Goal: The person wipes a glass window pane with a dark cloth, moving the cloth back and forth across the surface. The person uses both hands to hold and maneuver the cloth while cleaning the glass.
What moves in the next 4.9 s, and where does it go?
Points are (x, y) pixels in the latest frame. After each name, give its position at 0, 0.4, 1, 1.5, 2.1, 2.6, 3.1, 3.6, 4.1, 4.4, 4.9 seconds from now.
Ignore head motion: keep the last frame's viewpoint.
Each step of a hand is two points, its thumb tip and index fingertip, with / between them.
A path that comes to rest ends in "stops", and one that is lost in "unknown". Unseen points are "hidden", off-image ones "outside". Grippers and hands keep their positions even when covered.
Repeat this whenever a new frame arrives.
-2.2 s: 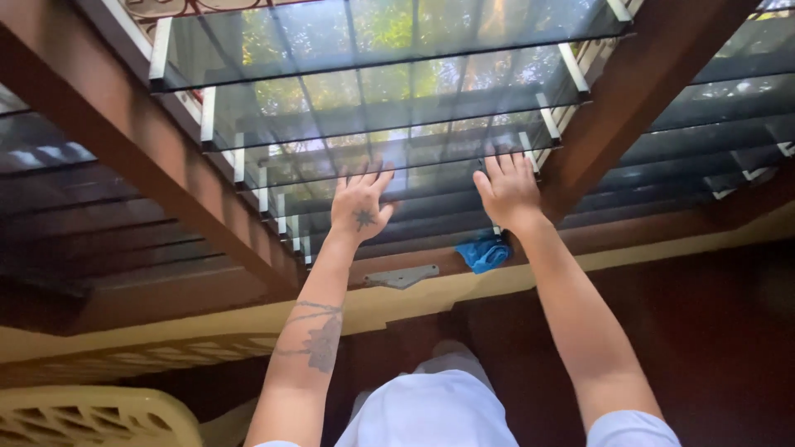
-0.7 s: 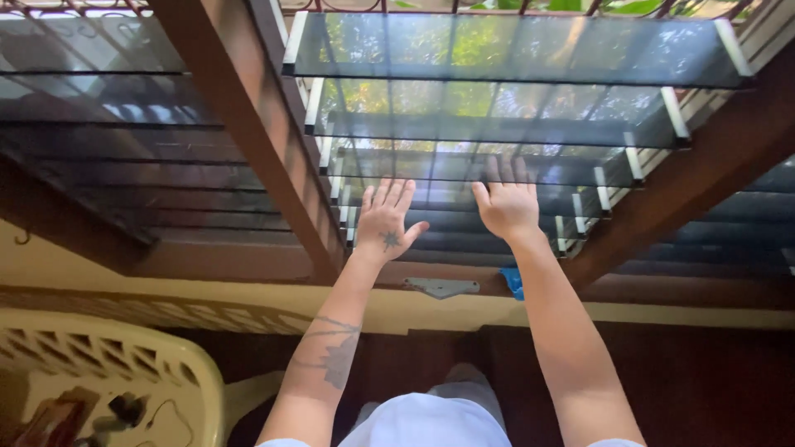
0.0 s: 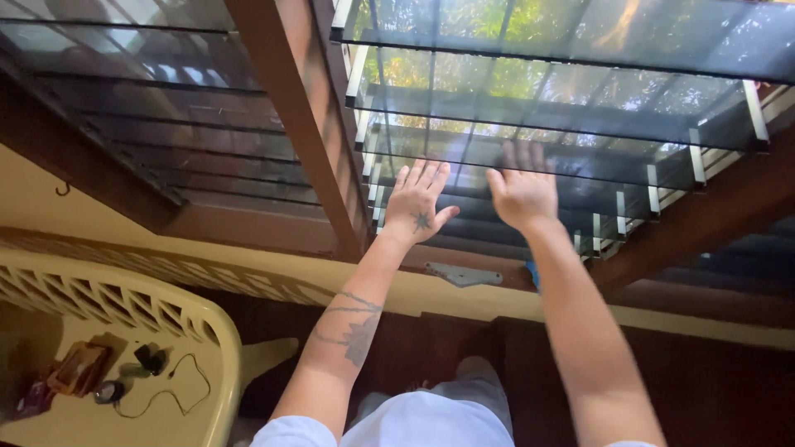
dark cloth: (519, 165) (479, 187) (473, 187) (438, 168) (405, 170) (400, 174) (396, 177) (405, 168) (423, 176) stops
left hand: (457, 211)/(446, 167) (454, 211)/(445, 166) (436, 190)/(447, 167) (398, 187)/(395, 162) (399, 185)/(394, 166) (396, 182)/(382, 152) (391, 194)/(389, 158) (426, 176)/(397, 160) (426, 198)/(429, 169) (427, 165)/(418, 152) (429, 191)/(428, 161)
right hand: (491, 170)/(507, 143) (465, 206)/(467, 176) (459, 205)/(461, 174) (421, 184)/(425, 160) (393, 185)/(395, 161) (391, 171)/(395, 178) (385, 192)/(381, 164) (538, 203)/(543, 179) stops

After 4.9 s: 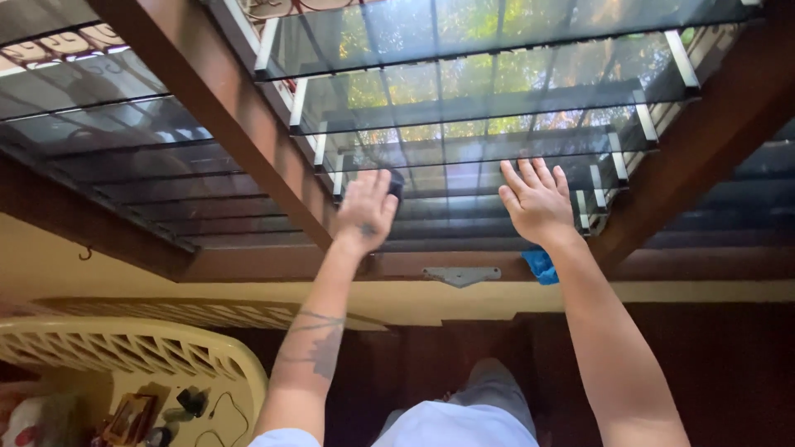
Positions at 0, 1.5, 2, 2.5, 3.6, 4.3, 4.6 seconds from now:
dark cloth: (385, 185) (457, 175) (512, 180) (530, 162) (592, 171) (573, 182) (574, 212)
left hand: (395, 198)/(388, 170) (465, 188)/(461, 165) (522, 196)/(523, 165) (544, 178)/(540, 151) (590, 201)/(601, 163) (457, 222)/(451, 179) (461, 222)/(459, 194)
right hand: (500, 190)/(504, 166) (517, 198)/(533, 166) (549, 202)/(566, 172) (547, 209)/(566, 173) (581, 225)/(603, 180) (568, 201)/(561, 168) (583, 212)/(588, 199)

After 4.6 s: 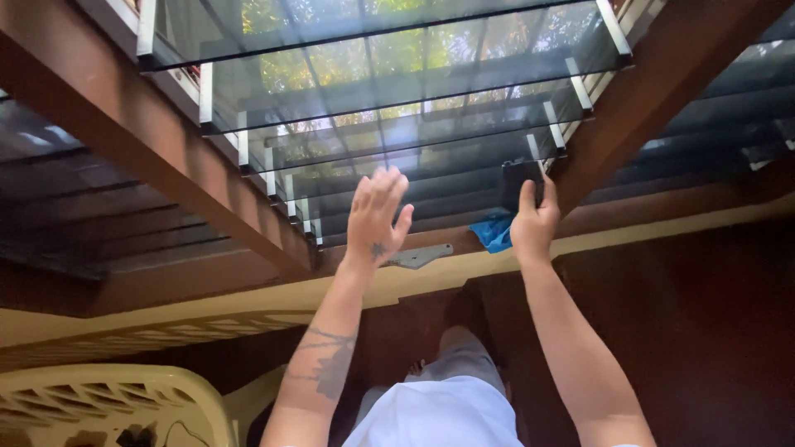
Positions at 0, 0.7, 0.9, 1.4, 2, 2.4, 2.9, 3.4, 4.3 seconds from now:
dark cloth: (522, 184) (470, 166) (441, 179) (473, 163) (498, 164) (489, 164) (422, 169) (494, 156) (456, 168)
left hand: (413, 207)/(408, 179) (401, 231)/(389, 190) (400, 231)/(389, 191) (399, 228)/(389, 190) (401, 227)/(388, 193) (404, 225)/(388, 198) (407, 223)/(383, 196) (412, 214)/(389, 190) (426, 210)/(401, 183)
right hand: (530, 183)/(533, 169) (450, 171)/(460, 146) (410, 199)/(410, 171) (452, 171)/(460, 146) (477, 175)/(483, 148) (471, 180)/(476, 156) (413, 196)/(413, 179) (475, 177)/(474, 156) (444, 194)/(438, 171)

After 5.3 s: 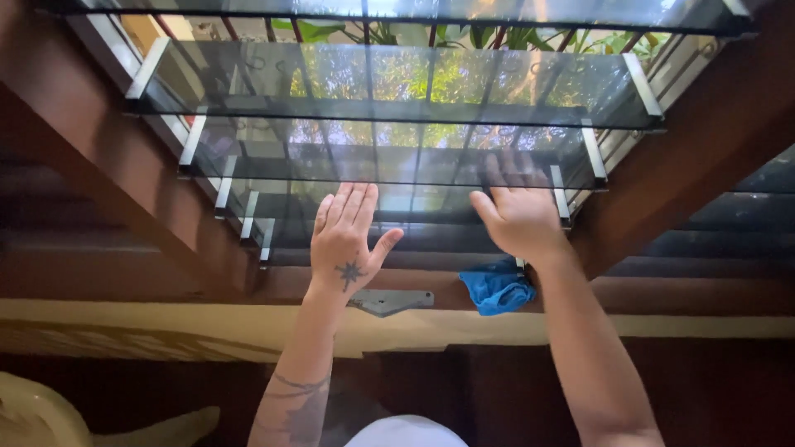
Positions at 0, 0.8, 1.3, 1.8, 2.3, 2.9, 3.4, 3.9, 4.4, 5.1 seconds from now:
dark cloth: (509, 174) (466, 192) (427, 191) (408, 201) (411, 189) (382, 189) (356, 191) (328, 193) (293, 186) (272, 195)
left hand: (404, 233)/(375, 189) (405, 235)/(376, 191) (405, 235)/(375, 188) (403, 235)/(370, 191) (421, 214)/(417, 181) (388, 210)/(385, 177) (364, 210)/(361, 182) (337, 209)/(332, 181) (314, 200)/(307, 168) (284, 213)/(273, 183)
right hand: (475, 195)/(489, 160) (454, 223)/(448, 193) (425, 221)/(418, 187) (423, 216)/(417, 185) (446, 200)/(444, 183) (448, 200)/(459, 221) (449, 203)/(446, 187) (449, 205)/(451, 205) (448, 208)/(444, 181) (443, 209)/(443, 193)

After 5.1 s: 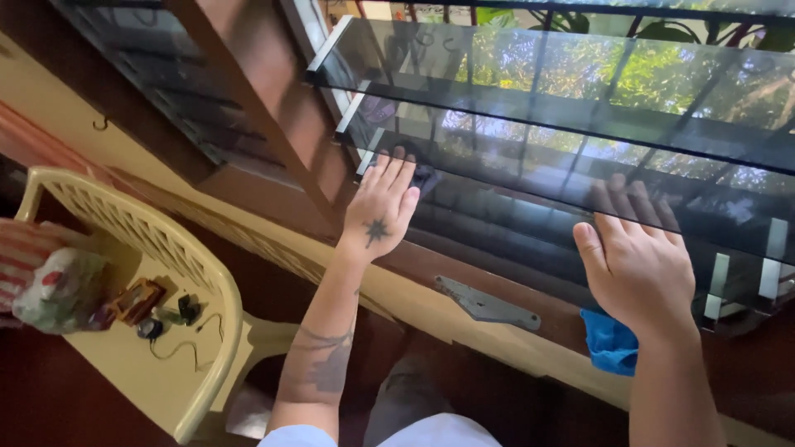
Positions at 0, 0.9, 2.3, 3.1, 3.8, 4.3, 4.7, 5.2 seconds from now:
dark cloth: (407, 171) (416, 195) (589, 324) (673, 299) (684, 278) (666, 292) (626, 286) (613, 267)
left hand: (413, 191)/(412, 160) (398, 213)/(415, 178) (576, 354)/(591, 312) (552, 297)/(550, 260) (538, 290)/(538, 253) (526, 301)/(526, 278) (527, 286)/(522, 248) (507, 271)/(506, 235)
right hand: (584, 230)/(591, 211) (582, 234)/(589, 203) (566, 345)/(595, 311) (637, 303)/(672, 281) (632, 282)/(672, 256) (625, 297)/(643, 269) (604, 302)/(623, 268) (591, 287)/(605, 254)

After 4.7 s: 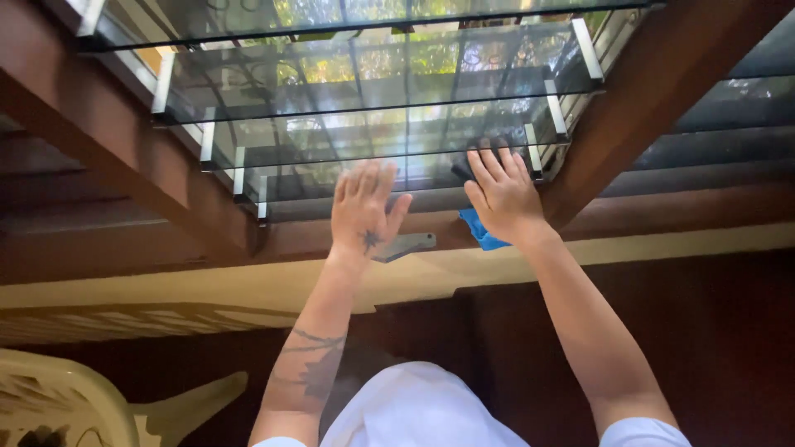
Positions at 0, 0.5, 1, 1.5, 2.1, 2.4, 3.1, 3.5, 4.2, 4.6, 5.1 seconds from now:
dark cloth: (479, 165) (466, 158) (459, 158) (448, 149) (436, 149) (464, 150) (407, 146) (402, 148) (407, 160) (358, 159) (349, 161)
left hand: (411, 196)/(393, 165) (389, 195)/(376, 163) (390, 194)/(377, 163) (388, 193)/(374, 163) (389, 194)/(373, 161) (386, 193)/(371, 162) (390, 197)/(366, 160) (393, 207)/(365, 161) (429, 182)/(415, 148) (388, 179)/(379, 155) (372, 185)/(368, 158)
right hand: (470, 185)/(472, 153) (457, 180)/(456, 150) (451, 180)/(450, 150) (431, 173)/(440, 142) (411, 179)/(414, 142) (450, 170)/(453, 137) (392, 171)/(400, 135) (388, 175)/(392, 141) (436, 162)/(439, 146) (435, 165)/(441, 134) (435, 171)/(435, 142)

